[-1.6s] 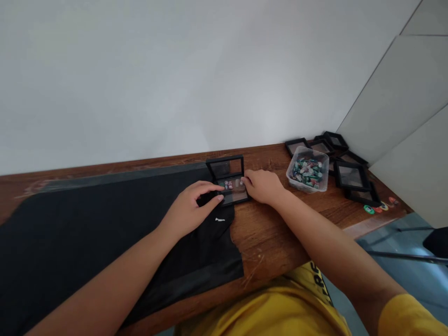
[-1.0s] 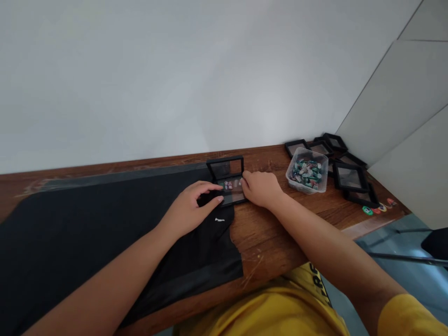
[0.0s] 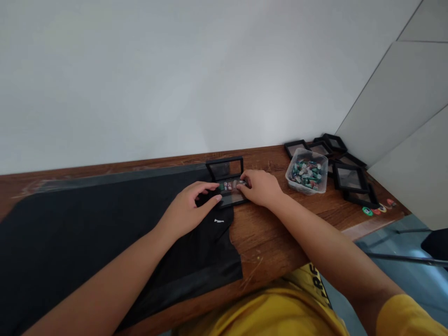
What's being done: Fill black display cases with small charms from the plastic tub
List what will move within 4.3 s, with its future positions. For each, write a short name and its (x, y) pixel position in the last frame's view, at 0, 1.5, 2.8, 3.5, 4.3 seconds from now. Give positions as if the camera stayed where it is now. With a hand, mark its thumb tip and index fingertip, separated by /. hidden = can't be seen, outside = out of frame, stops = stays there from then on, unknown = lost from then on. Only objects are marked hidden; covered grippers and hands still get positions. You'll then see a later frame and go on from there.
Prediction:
silver-white patterned nail charm: hidden hidden (226, 200) (227, 207) (224, 225)
left hand: (220, 194)/(220, 187) (221, 196)/(221, 188) (223, 200)/(230, 196) (232, 212)/(228, 212) (228, 205)/(225, 208)
right hand: (238, 185)/(240, 181) (239, 180)/(245, 179) (224, 203)/(231, 201) (226, 201)/(229, 203) (226, 205)/(232, 202)

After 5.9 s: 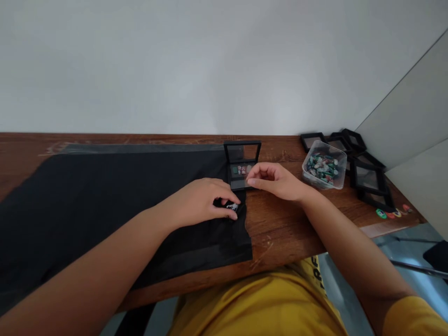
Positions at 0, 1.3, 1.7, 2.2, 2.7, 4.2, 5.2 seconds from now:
silver-white patterned nail charm: (234, 206) (243, 189) (241, 191) (243, 186) (245, 182) hidden hidden
left hand: (240, 212)/(240, 206) (241, 188)/(234, 187) (243, 189)/(238, 186) (247, 197)/(244, 195) (249, 213)/(245, 185) (230, 173)/(234, 167) (232, 173)/(234, 170)
right hand: (243, 185)/(250, 182) (243, 192)/(246, 189) (242, 200)/(240, 194) (241, 207)/(239, 201) (242, 188)/(240, 179) (254, 174)/(252, 169) (255, 174)/(253, 169)

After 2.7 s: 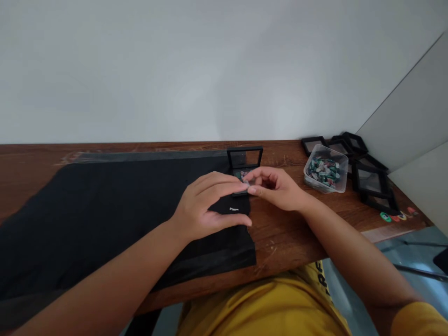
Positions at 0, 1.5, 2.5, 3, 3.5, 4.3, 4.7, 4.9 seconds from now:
left hand: (252, 218)/(248, 190) (233, 178)/(236, 173) (235, 179)/(237, 175) (240, 186)/(243, 180) (240, 188)/(244, 186) stops
right hand: (245, 193)/(243, 185) (256, 179)/(254, 173) (258, 179)/(255, 174) (246, 187)/(244, 180) (245, 189)/(243, 182) stops

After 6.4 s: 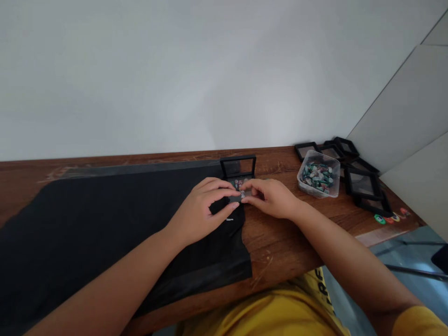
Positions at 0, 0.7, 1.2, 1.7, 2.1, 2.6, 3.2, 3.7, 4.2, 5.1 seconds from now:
left hand: (236, 200)/(240, 196) (237, 200)/(240, 194) (237, 201)/(239, 198) (237, 202)/(240, 195) (238, 202)/(239, 198) (233, 198)/(233, 191) (232, 197)/(232, 189) (226, 188)/(227, 187) (231, 193)/(232, 192) (237, 198)/(238, 200)
right hand: (241, 200)/(239, 192) (241, 200)/(241, 191) (241, 200)/(240, 192) (241, 199)/(240, 191) (244, 197)/(241, 189) (253, 182)/(251, 175) (256, 185)/(255, 177) (264, 191)/(264, 183) (257, 185)/(256, 186) (235, 199)/(243, 197)

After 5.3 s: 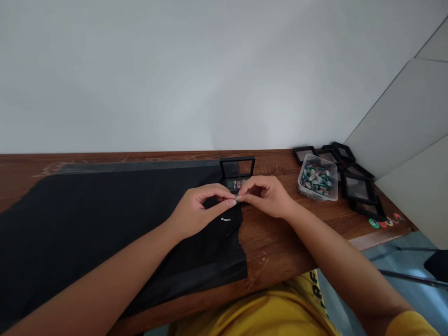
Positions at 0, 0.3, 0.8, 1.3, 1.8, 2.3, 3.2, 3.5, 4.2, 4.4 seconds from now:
silver-white patterned nail charm: (237, 199) (236, 199) (236, 201) (233, 197) (229, 192) (231, 193) hidden hidden hidden hidden
green nail charm: hidden hidden hidden hidden (263, 182) (257, 183) (244, 184) (243, 195) (260, 221) (260, 221)
left hand: (235, 199)/(234, 202) (235, 201)/(234, 201) (237, 205)/(237, 199) (233, 200)/(234, 194) (229, 191)/(228, 189) (231, 195)/(230, 193) (239, 198)/(242, 184) (241, 198)/(242, 191) (249, 212)/(250, 203) (255, 226)/(261, 215)
right hand: (234, 198)/(239, 198) (236, 197)/(236, 200) (236, 198)/(233, 205) (237, 197)/(237, 189) (264, 189)/(258, 178) (265, 185)/(260, 178) (246, 192)/(246, 177) (244, 198)/(240, 183) (246, 191)/(246, 186) (253, 184)/(251, 184)

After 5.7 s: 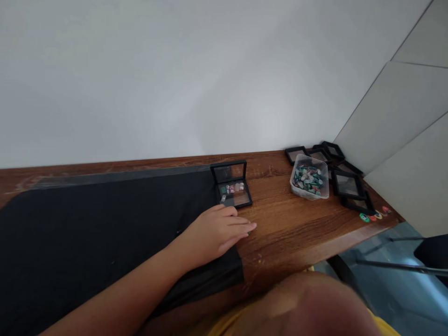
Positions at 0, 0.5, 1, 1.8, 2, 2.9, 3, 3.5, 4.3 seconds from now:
green nail charm: hidden (246, 231) (243, 232) (239, 234) (238, 237) (243, 232) (243, 231) (243, 221) hidden
left hand: (244, 232)/(256, 229) (245, 233)/(248, 230) (241, 234)/(242, 235) (236, 232)/(236, 234) (235, 236)/(235, 237) (238, 238)/(236, 239) (237, 238)/(235, 242) (237, 228)/(237, 227) (240, 225)/(243, 225)

